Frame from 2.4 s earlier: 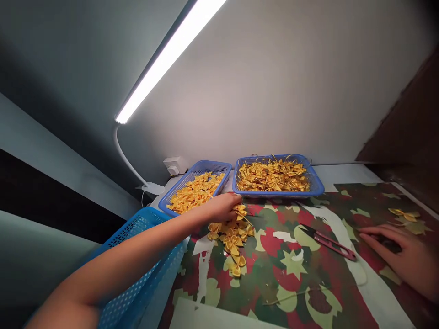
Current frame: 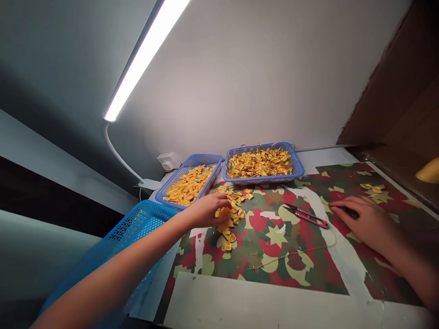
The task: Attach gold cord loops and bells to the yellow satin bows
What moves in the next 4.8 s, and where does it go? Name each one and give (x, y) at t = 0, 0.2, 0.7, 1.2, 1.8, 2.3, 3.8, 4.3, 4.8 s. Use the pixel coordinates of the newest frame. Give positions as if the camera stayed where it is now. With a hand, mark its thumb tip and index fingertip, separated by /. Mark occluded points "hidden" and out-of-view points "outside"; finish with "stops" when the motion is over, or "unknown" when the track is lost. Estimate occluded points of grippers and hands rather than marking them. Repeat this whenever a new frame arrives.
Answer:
blue plastic basket of bows: (190, 182) (190, 182) (190, 182) (190, 182) (190, 182) (190, 182) (148, 229) (168, 201) (184, 183)
turquoise perforated basket: (123, 251) (123, 251) (123, 251) (123, 251) (123, 251) (123, 251) (127, 249) (161, 211) (184, 189)
yellow satin bow: (228, 241) (227, 242) (222, 259) (215, 280) (220, 281) (229, 257) hidden hidden (226, 263)
left hand: (227, 216)/(230, 211) (226, 253)/(234, 233) (224, 226)/(223, 230) (220, 283)/(223, 260) (228, 214)/(230, 218) (210, 224)/(213, 222) (111, 268)/(108, 267) (140, 224)/(135, 222) (171, 209)/(155, 211)
right hand: (334, 207)/(331, 207) (331, 208)/(326, 208) (333, 207)/(331, 207) (332, 207)/(327, 203) (236, 271)/(230, 251) (236, 257)/(231, 254) unknown

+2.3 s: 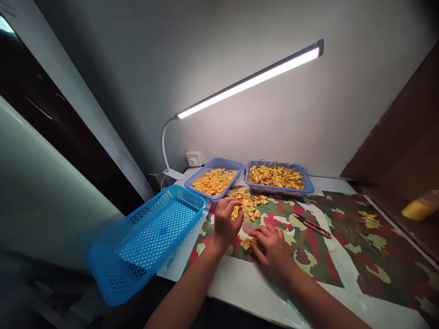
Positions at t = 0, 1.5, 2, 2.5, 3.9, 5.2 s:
blue plastic basket of bows: (215, 180) (174, 209) (191, 192) (208, 179) stops
turquoise perforated basket: (151, 238) (183, 210) (197, 194) (215, 182) stops
yellow satin bow: (248, 243) hidden hidden (250, 244) (261, 226) (261, 251)
left hand: (240, 211)/(243, 210) (150, 230)/(146, 230) (172, 203)/(167, 200) (200, 197)/(186, 195) (260, 225)/(257, 225) (263, 240)/(255, 247)

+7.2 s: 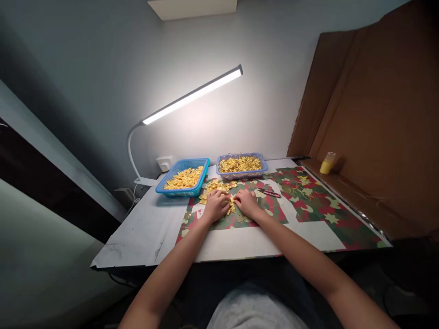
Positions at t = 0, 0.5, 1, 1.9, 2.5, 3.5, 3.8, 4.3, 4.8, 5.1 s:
yellow satin bow: (231, 198) (232, 198) (231, 197) (233, 208) (232, 209) (232, 201) hidden hidden hidden hidden
yellow satin bow: hidden hidden hidden hidden hidden hidden hidden hidden (215, 198) (224, 201)
left hand: (229, 205)/(231, 203) (231, 198)/(233, 197) (231, 198)/(230, 191) (231, 205)/(231, 205) (232, 209)/(230, 209) (232, 204)/(228, 208) (217, 198)/(217, 197) (218, 204)/(217, 206) (218, 198)/(216, 197) (226, 202)/(222, 199)

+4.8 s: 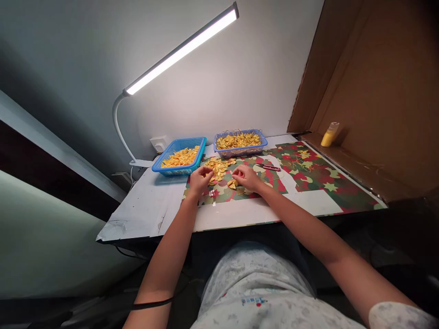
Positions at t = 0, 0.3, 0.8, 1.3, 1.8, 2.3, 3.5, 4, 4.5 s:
yellow satin bow: (212, 174) (222, 175) (226, 174) (226, 176) (227, 180) (228, 177) (228, 181) (229, 184) (229, 187)
left hand: (215, 173)/(213, 173) (224, 175)/(220, 174) (226, 178)/(223, 172) (228, 181)/(224, 174) (228, 186)/(225, 177) (228, 176)/(224, 167) (226, 180)/(225, 181) (225, 183)/(225, 184) (229, 183)/(223, 188)
right hand: (233, 176)/(233, 178) (226, 174)/(229, 179) (231, 170)/(233, 177) (227, 180)/(233, 182) (229, 184)/(237, 187) (226, 180)/(232, 176) (231, 181)/(232, 182) (231, 182)/(232, 183) (229, 183)/(235, 185)

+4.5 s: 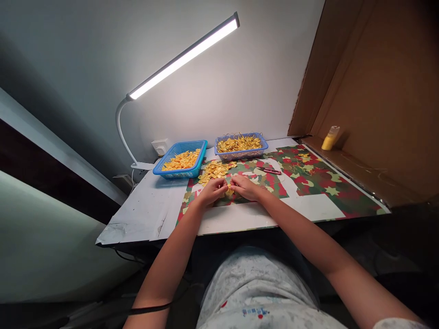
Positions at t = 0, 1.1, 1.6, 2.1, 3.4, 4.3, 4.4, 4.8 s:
yellow satin bow: hidden hidden (220, 179) (228, 180) (230, 187) stops
left hand: (230, 186)/(224, 191) (219, 180)/(217, 179) (220, 180)/(219, 184) (227, 178)/(228, 180) (229, 187)/(226, 188) stops
right hand: (230, 186)/(235, 188) (241, 176)/(244, 178) (244, 173)/(246, 175) (232, 179)/(229, 178) (233, 187)/(234, 188) stops

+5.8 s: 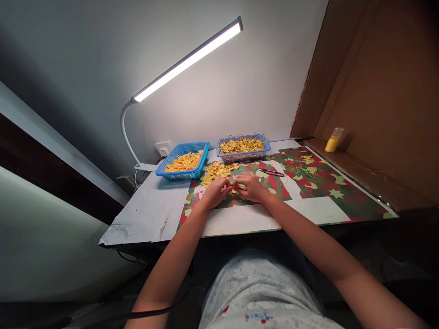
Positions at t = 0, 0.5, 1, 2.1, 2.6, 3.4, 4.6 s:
left hand: (232, 187)/(228, 190) (232, 182)/(228, 189) (231, 181)/(229, 186) (235, 186)/(227, 186) (233, 190)/(229, 191) (234, 185)/(227, 191) (217, 173)/(215, 177)

